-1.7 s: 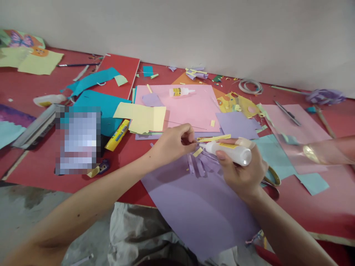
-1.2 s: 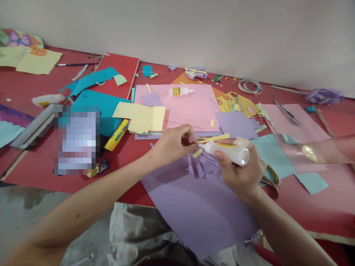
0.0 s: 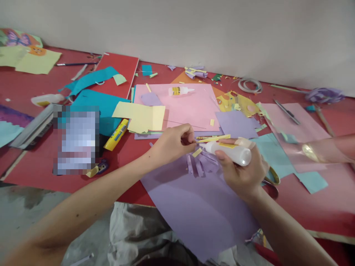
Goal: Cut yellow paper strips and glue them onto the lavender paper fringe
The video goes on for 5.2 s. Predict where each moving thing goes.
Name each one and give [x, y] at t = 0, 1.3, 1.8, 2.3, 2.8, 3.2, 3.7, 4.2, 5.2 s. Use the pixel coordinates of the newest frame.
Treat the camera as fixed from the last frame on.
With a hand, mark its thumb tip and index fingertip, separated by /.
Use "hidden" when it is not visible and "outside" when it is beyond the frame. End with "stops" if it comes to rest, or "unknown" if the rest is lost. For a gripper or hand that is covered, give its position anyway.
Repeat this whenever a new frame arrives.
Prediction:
white glue bottle with yellow label: [230, 153] [229, 153] [230, 152] [243, 120] [214, 116] stops
left hand: [195, 146]/[188, 142] [195, 147]/[188, 143] [195, 147]/[188, 143] [196, 146]/[188, 142] [194, 144]/[197, 137] [193, 140]/[200, 136] [195, 140]/[201, 138] [193, 139]/[201, 139] [197, 144]/[202, 145]
right hand: [213, 148]/[218, 141] [212, 149]/[218, 142] [214, 150]/[218, 142] [231, 126]/[239, 110] [214, 143]/[211, 129] [210, 147]/[205, 150] [213, 150]/[207, 153] [213, 149]/[208, 150] [204, 142]/[204, 140]

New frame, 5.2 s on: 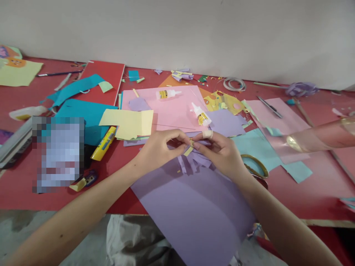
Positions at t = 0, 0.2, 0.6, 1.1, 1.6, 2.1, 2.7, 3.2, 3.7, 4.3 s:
lavender paper fringe with yellow strips: [191, 156] [192, 156] [191, 157] [190, 158] [189, 152] [190, 148] [189, 147] [191, 153] stops
left hand: [186, 146]/[190, 146] [189, 148]/[187, 144] [191, 143]/[188, 147] [187, 145]/[185, 151] [186, 141]/[182, 148] [185, 136]/[180, 143] [183, 137]/[179, 144] [187, 141]/[184, 148] [187, 141]/[180, 151] [189, 143]/[182, 152]
right hand: [192, 144]/[192, 141] [191, 146]/[192, 142] [191, 146]/[193, 143] [190, 146]/[192, 142] [191, 144]/[194, 134] [198, 138]/[200, 130] [201, 136]/[205, 131] [195, 143]/[195, 131] stops

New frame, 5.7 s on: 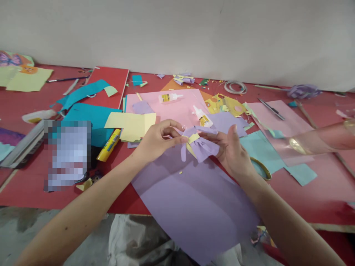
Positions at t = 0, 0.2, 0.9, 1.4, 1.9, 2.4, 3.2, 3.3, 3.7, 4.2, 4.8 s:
white glue bottle with yellow label: [202, 119] [202, 119] [202, 119] [229, 113] [230, 129] [220, 131] [225, 138] [222, 141] stops
lavender paper fringe with yellow strips: [196, 144] [195, 145] [193, 152] [195, 157] [195, 159] [195, 161] stops
left hand: [192, 140]/[182, 134] [194, 142]/[181, 136] [190, 145]/[186, 137] [193, 148]/[192, 140] [193, 151]/[192, 142] [192, 154]/[192, 144] stops
right hand: [223, 124]/[198, 134] [200, 139]/[196, 129] [208, 129]/[207, 119] [228, 119]/[240, 113] [240, 113]/[226, 128] [227, 122]/[215, 125] [218, 138]/[207, 139] [214, 142]/[204, 142] [213, 142]/[205, 141] [208, 143]/[203, 141] [209, 143]/[203, 141]

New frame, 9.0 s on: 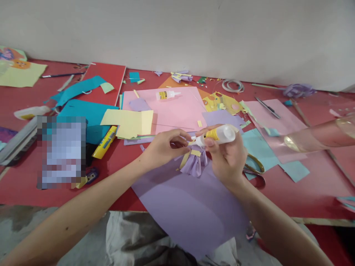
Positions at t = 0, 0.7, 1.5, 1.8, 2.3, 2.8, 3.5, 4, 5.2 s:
white glue bottle with yellow label: [216, 135] [217, 135] [219, 139] [217, 140] [228, 139] [219, 140] [221, 141] [222, 144] [228, 144]
right hand: [205, 138]/[204, 135] [205, 138]/[204, 135] [207, 140]/[202, 139] [208, 142]/[204, 141] [219, 142]/[212, 138] [209, 142]/[203, 139] [210, 143]/[207, 139] [209, 146]/[205, 139] [212, 146]/[208, 139]

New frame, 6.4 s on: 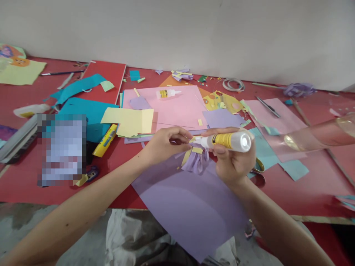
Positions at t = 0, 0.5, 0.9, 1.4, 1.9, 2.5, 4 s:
white glue bottle with yellow label: [226, 141] [220, 139] [216, 140] [224, 138] [235, 129] [209, 125] [203, 129]
right hand: [213, 143]/[207, 136] [208, 141]/[204, 137] [205, 142]/[202, 138] [213, 139]/[207, 136] [232, 128]/[224, 127] [196, 135]/[205, 120] [192, 142]/[199, 123]

